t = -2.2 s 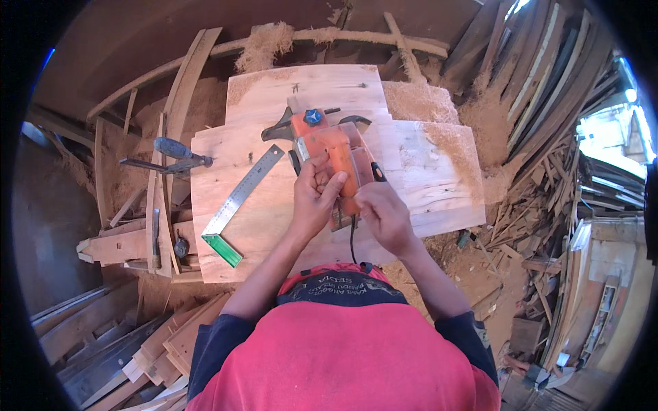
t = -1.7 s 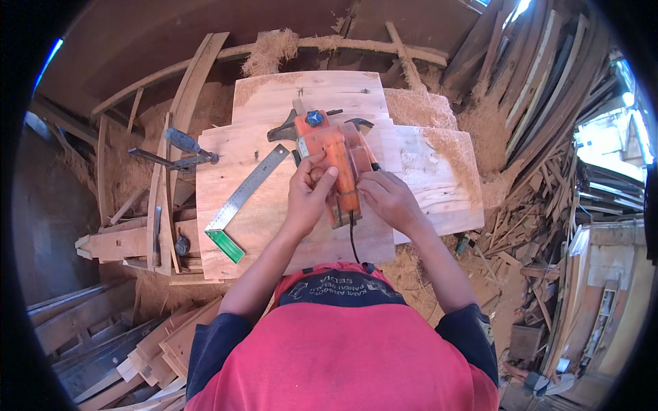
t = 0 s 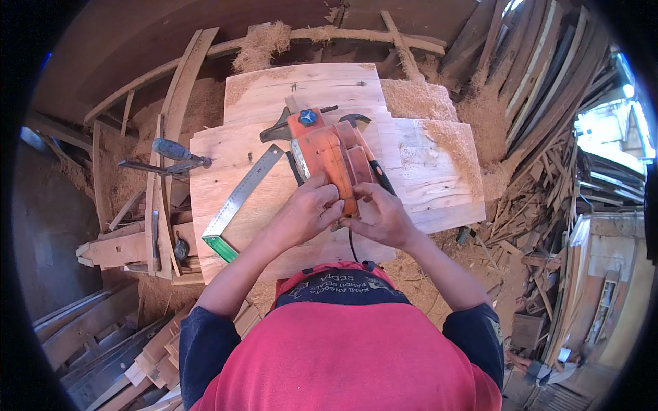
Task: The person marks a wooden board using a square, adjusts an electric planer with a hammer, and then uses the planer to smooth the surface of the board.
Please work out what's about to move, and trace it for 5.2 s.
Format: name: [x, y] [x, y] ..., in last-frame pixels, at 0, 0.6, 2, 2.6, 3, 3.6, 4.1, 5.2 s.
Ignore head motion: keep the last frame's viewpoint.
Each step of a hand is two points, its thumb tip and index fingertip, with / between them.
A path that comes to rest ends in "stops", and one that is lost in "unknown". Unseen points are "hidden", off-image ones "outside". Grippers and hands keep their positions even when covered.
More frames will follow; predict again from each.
orange electric planer: [328, 162] [328, 160] [346, 155] stops
steel try square with green handle: [234, 203] [234, 203] [234, 203] [215, 224] [171, 287] [143, 263] [136, 244] [133, 242]
claw hammer with orange and black handle: [369, 154] [369, 154] hidden [393, 194] [411, 168] [444, 120] [144, 233] [160, 245]
left hand: [341, 207]/[331, 206] [340, 207]/[328, 207] [268, 235]/[251, 220] [202, 256]/[180, 250] [192, 302]/[194, 300] [160, 277]/[159, 280] [147, 260]/[143, 266] [212, 272]/[218, 274]
right hand: [347, 222]/[355, 191] [336, 218]/[351, 182] [359, 174]/[365, 147] [387, 165]/[389, 155] [389, 179]/[389, 164] [442, 158]/[456, 148] [180, 254]/[181, 239] [388, 161]/[417, 150]

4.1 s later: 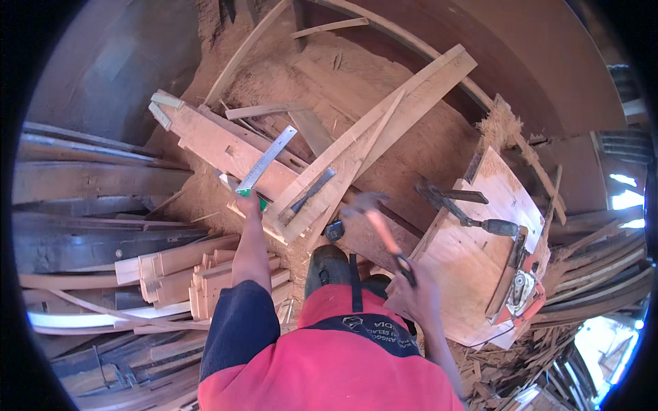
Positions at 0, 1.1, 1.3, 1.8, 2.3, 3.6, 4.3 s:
orange electric planer: [519, 288] [519, 289] [515, 286] [526, 341] [490, 383] [479, 346] [425, 319]
claw hammer with orange and black handle: [382, 231] [312, 207] stops
left hand: [254, 188]/[241, 187] [372, 286]/[369, 287] [383, 293]/[378, 283] [377, 280]/[364, 269] [477, 389]/[491, 378] [465, 352]/[443, 345] [413, 330]/[386, 317]
right hand: [399, 277]/[405, 262] [531, 307]/[538, 308] [528, 297]/[530, 289] [529, 353]/[529, 349] [503, 391]/[492, 388] [491, 364]/[493, 359] [451, 353]/[453, 341]

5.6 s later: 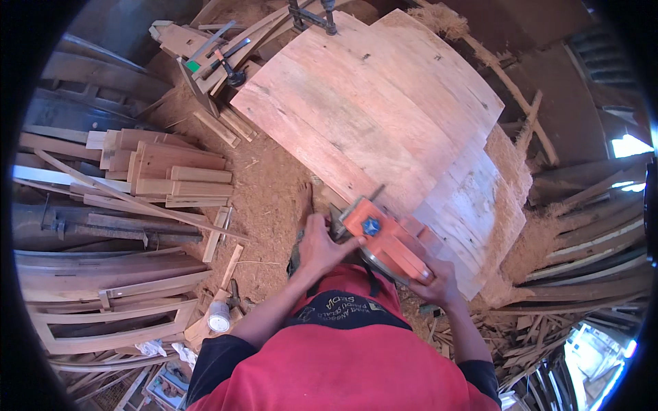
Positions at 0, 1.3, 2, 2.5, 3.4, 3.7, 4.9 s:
orange electric planer: [390, 242] [288, 152] [337, 192] [385, 237] [265, 133] [383, 235] [305, 163]
left hand: [361, 240]/[329, 221] [249, 142]/[241, 140] [292, 174]/[276, 168] [348, 224]/[323, 210] [227, 123]/[225, 127] [345, 222]/[318, 211] [265, 150]/[254, 151]
right hand: [409, 282]/[414, 261] [289, 176]/[296, 160] [344, 224]/[347, 201] [403, 280]/[408, 253] [260, 154]/[263, 127] [401, 272]/[408, 250] [304, 188]/[313, 166]

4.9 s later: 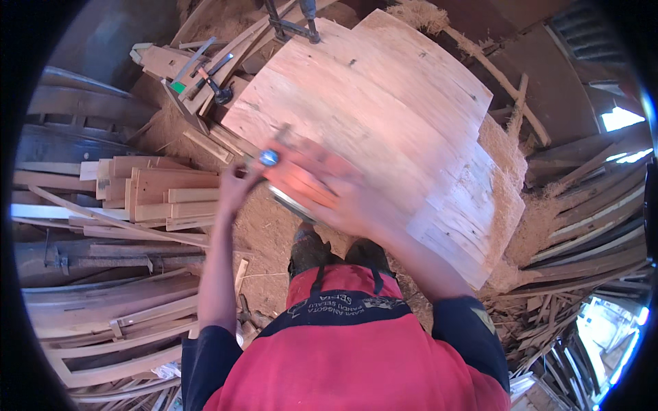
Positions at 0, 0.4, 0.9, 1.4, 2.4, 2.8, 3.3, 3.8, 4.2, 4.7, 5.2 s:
orange electric planer: [303, 178] [411, 255] [283, 167] [241, 138] [316, 189] [232, 135] [314, 189] [387, 242] [293, 175] [212, 121] [396, 243]
left hand: [261, 168]/[250, 169] [378, 248]/[346, 241] [249, 161]/[235, 161] [207, 132]/[209, 138] [283, 182]/[262, 182] [203, 132]/[200, 136] [270, 177]/[259, 176] [355, 235]/[326, 225] [258, 172]/[242, 170] [185, 120]/[187, 126] [360, 237]/[331, 229]
right hand: [307, 205]/[313, 181] [433, 287]/[436, 267] [289, 190]/[297, 179] [232, 151]/[239, 133] [331, 225]/[335, 201] [224, 151]/[229, 136] [323, 221]/[326, 196] [412, 277]/[415, 253] [303, 209]/[308, 189] [200, 136]/[215, 126] [416, 279]/[423, 256]

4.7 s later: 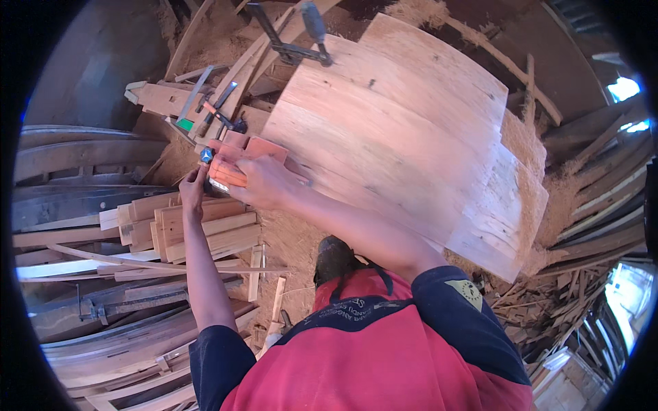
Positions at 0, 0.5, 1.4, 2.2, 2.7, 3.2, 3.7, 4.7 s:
orange electric planer: [236, 164] [436, 260] [427, 256] [309, 199] [251, 167] [453, 271] [374, 231] [391, 239]
left hand: [206, 165]/[209, 168] [403, 258]/[374, 252] [398, 254]/[399, 234] [275, 202]/[258, 203] [214, 173]/[219, 181] [424, 273]/[391, 257] [341, 233]/[313, 230] [353, 239]/[327, 231]
right hand: [232, 190]/[244, 175] [457, 290]/[462, 269] [442, 284]/[445, 261] [321, 228]/[309, 192] [246, 193]/[260, 183] [473, 301]/[477, 279] [396, 266]/[397, 244] [406, 271]/[408, 246]

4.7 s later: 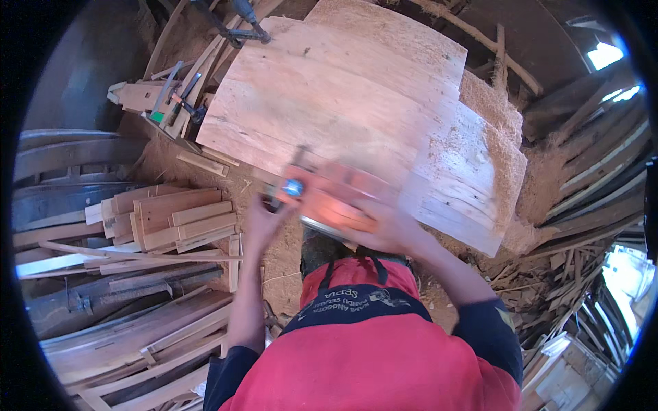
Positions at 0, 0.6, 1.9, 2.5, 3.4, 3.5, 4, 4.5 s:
orange electric planer: [334, 201] [354, 212] [304, 193] [347, 212] [214, 153] [257, 167] [309, 183] [204, 130]
left hand: [296, 204]/[273, 199] [327, 219]/[296, 209] [263, 197]/[249, 192] [318, 217]/[287, 205] [188, 159]/[184, 158] [231, 173]/[214, 169] [282, 186]/[259, 186] [177, 132]/[177, 139]
right hand: [348, 234]/[350, 207] [385, 249]/[382, 220] [315, 230]/[319, 202] [373, 249]/[373, 222] [202, 170]/[215, 152] [252, 190]/[258, 164] [337, 205]/[345, 191] [190, 137]/[198, 119]

